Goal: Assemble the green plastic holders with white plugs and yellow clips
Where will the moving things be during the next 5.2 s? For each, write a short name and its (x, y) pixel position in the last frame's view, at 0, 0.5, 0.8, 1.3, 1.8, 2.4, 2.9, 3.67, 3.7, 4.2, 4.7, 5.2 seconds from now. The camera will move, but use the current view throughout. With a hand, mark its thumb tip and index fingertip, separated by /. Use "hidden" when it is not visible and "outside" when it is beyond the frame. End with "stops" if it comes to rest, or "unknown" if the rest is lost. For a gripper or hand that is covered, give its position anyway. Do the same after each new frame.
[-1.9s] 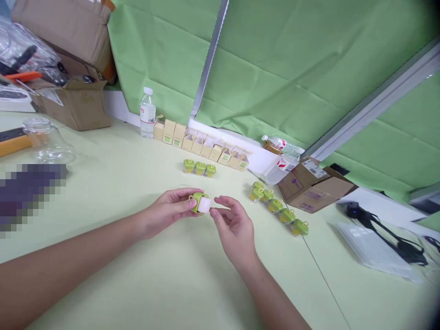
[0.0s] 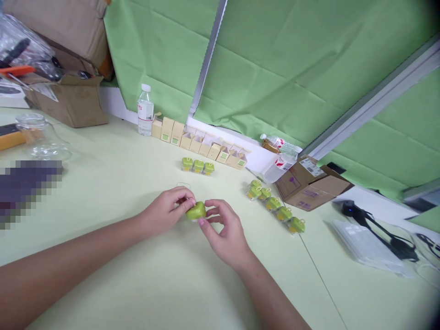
green plastic holder cap: (197, 212) (191, 201) (180, 179) (183, 187) (180, 193) (198, 220) (264, 204) stops
small clear plastic cup: (183, 186) (183, 186) (183, 186) (183, 186) (179, 200) (197, 227) (259, 210) (261, 206) stops
green plastic holder cap: (187, 162) (187, 162) (187, 162) (187, 162) (187, 162) (187, 162) (187, 162) (187, 162) (187, 162) (187, 162) (190, 177) (196, 194)
small clear plastic cup: (186, 168) (186, 168) (186, 168) (186, 168) (186, 168) (186, 168) (186, 168) (186, 168) (186, 168) (186, 168) (187, 183) (195, 204)
left hand: (196, 201)/(196, 209) (189, 196)/(191, 197) (178, 173)/(179, 176) (182, 180)/(182, 183) (182, 186)/(180, 191) (199, 222)/(205, 199) (189, 209)/(195, 198) (189, 209)/(195, 199) (189, 208)/(195, 199) (186, 172)/(181, 157) (193, 173)/(190, 173) (196, 188)/(196, 189)
right hand: (203, 221)/(204, 206) (199, 223)/(202, 203) (201, 220)/(203, 204) (200, 220)/(202, 204) (200, 221)/(201, 205) (196, 230)/(196, 217) (259, 206)/(260, 202) (269, 196)/(275, 191) (271, 194)/(275, 192) (216, 216)/(222, 229) (215, 215)/(220, 226) (204, 216)/(209, 199)

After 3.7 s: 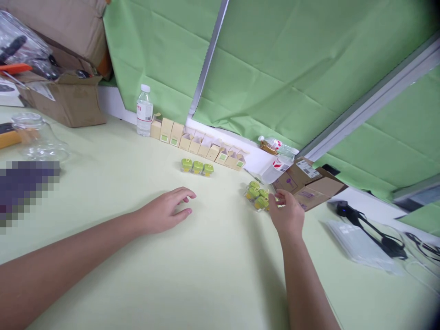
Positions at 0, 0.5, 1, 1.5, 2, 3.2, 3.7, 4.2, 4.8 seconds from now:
green plastic holder cap: (187, 163) (187, 163) (189, 178) (197, 196) (189, 185) (202, 207) (200, 213) hidden hidden
white plug: hidden hidden hidden hidden (193, 192) (207, 212) (205, 217) (203, 220) (201, 222)
small clear plastic cup: (186, 169) (186, 169) (187, 184) (195, 205) (212, 208) (209, 179) stops
yellow loop clip: hidden hidden hidden (192, 188) (183, 176) (197, 197) hidden hidden hidden
left hand: (190, 209)/(195, 200) (186, 173)/(181, 158) (193, 174)/(190, 174) (197, 189)/(197, 191) (189, 176)/(188, 181) (204, 197)/(200, 203) (200, 218)/(206, 214) (193, 225)/(197, 227) (193, 222)/(195, 226)
right hand: (269, 195)/(274, 193) (216, 217)/(223, 229) (215, 216)/(220, 227) (205, 217)/(209, 200) (208, 216)/(212, 204) (200, 216)/(198, 210) (206, 222)/(202, 208) (205, 231)/(203, 232) (205, 231)/(203, 230)

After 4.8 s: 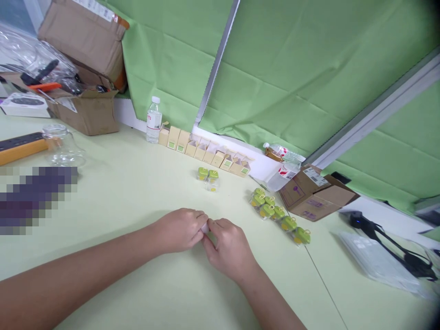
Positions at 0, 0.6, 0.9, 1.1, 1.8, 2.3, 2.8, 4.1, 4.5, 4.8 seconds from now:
green plastic holder cap: hidden hidden hidden hidden (202, 219) (204, 229) (200, 212) (188, 200) stops
white plug: (206, 228) (207, 223) (207, 221) (207, 221) (209, 222) (211, 227) (227, 215) hidden hidden hidden
left hand: (198, 228)/(200, 232) (199, 221)/(197, 229) (200, 218)/(203, 226) (199, 219)/(198, 226) (203, 224)/(209, 222) (208, 228)/(214, 228) (200, 209)/(204, 205) (210, 224)/(213, 225) (213, 228)/(216, 229) (212, 223)/(214, 227)
right hand: (210, 237)/(208, 236) (209, 231)/(208, 233) (208, 229)/(206, 230) (208, 229)/(206, 230) (208, 229)/(205, 226) (206, 231)/(209, 232) (225, 211)/(227, 217) (232, 225)/(230, 218) (223, 225)/(227, 220) (219, 222)/(225, 221)

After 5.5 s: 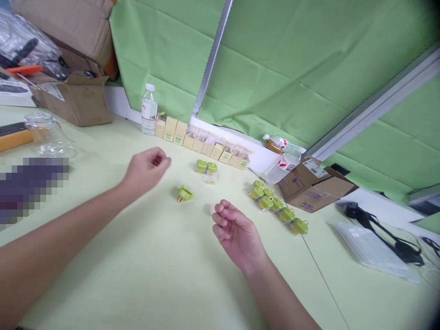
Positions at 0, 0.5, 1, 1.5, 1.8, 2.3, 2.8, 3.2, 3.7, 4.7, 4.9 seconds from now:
green plastic holder cap: (185, 193) (185, 193) (198, 201) (211, 212) (214, 210) (211, 212) (211, 212) (209, 214) (192, 186) (194, 190) (197, 195)
yellow loop clip: (180, 200) (180, 200) (189, 203) (199, 206) (205, 208) (206, 211) (214, 209) (219, 207) (226, 204) (224, 201) (218, 205)
left hand: (169, 165)/(169, 165) (182, 184)/(180, 182) (191, 208)/(209, 195) (198, 212)/(210, 202) (199, 211)/(206, 212) (200, 211)/(207, 216) (200, 210)/(209, 213) (204, 223)/(220, 206) (193, 195)/(198, 180) (187, 198)/(201, 184) (190, 201)/(203, 187)
right hand: (223, 213)/(226, 207) (229, 223)/(232, 216) (212, 215)/(209, 210) (211, 212)/(209, 210) (212, 209)/(211, 208) (209, 213)/(208, 211) (207, 215)/(210, 212) (210, 217)/(215, 218) (229, 203)/(226, 207) (227, 203)/(229, 205) (218, 206)/(221, 206)

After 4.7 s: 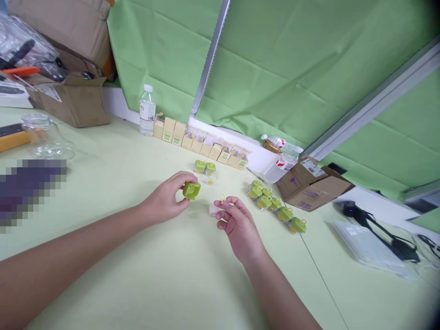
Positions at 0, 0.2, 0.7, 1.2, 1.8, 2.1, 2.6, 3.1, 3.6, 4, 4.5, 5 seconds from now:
green plastic holder cap: (192, 190) (195, 194) (201, 204) (199, 204) (202, 215) (204, 219) (203, 213) (202, 214) (199, 204) (199, 203) (217, 252) (211, 217)
yellow loop clip: (222, 201) (217, 204) (211, 207) (216, 204) (214, 206) (213, 207) (210, 210) (224, 206) (237, 199) (241, 198) (238, 197) (235, 196)
left hand: (185, 198)/(199, 184) (188, 201)/(201, 187) (191, 211)/(206, 196) (195, 211)/(205, 196) (195, 220)/(209, 207) (195, 221)/(211, 210) (196, 219)/(209, 205) (197, 220)/(207, 206) (196, 213)/(204, 198) (196, 212)/(203, 197) (211, 266)/(225, 245) (209, 229)/(220, 209)
right hand: (225, 202)/(227, 204) (216, 206)/(219, 206) (212, 213)/(211, 206) (218, 210)/(215, 207) (211, 214)/(207, 213) (216, 214)/(212, 216) (213, 209)/(214, 210) (226, 205)/(227, 205) (238, 200)/(241, 203) (242, 196)/(246, 200) (235, 197)/(236, 200) (239, 195)/(239, 197)

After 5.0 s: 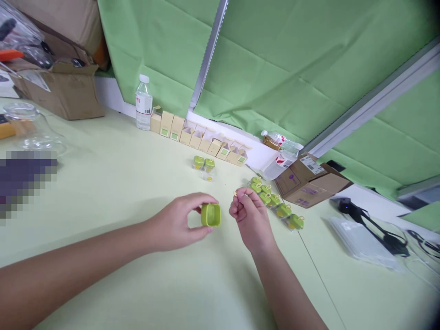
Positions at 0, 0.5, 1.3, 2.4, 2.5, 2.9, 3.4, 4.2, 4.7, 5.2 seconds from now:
green plastic holder cap: (211, 214) (208, 210) (204, 213) (209, 211) (210, 211) (214, 212) (210, 218) (213, 215) (197, 221) (191, 205)
yellow loop clip: (236, 193) (211, 208) (209, 209) (208, 210) (209, 210) hidden hidden hidden hidden hidden
left hand: (209, 227)/(220, 206) (200, 216)/(218, 202) (195, 214)/(215, 204) (194, 215)/(218, 201) (194, 215)/(217, 202) (201, 221)/(218, 196) (200, 211)/(201, 219) (198, 212)/(205, 208) (204, 222)/(218, 205) (197, 207)/(201, 199)
right hand: (240, 192)/(239, 194) (216, 215)/(210, 212) (211, 215)/(202, 216) (213, 206)/(209, 202) (212, 206)/(209, 203) (213, 206)/(212, 207) (212, 213)/(213, 214) (212, 211)/(213, 211) (203, 218)/(201, 212) (215, 215)/(211, 200)

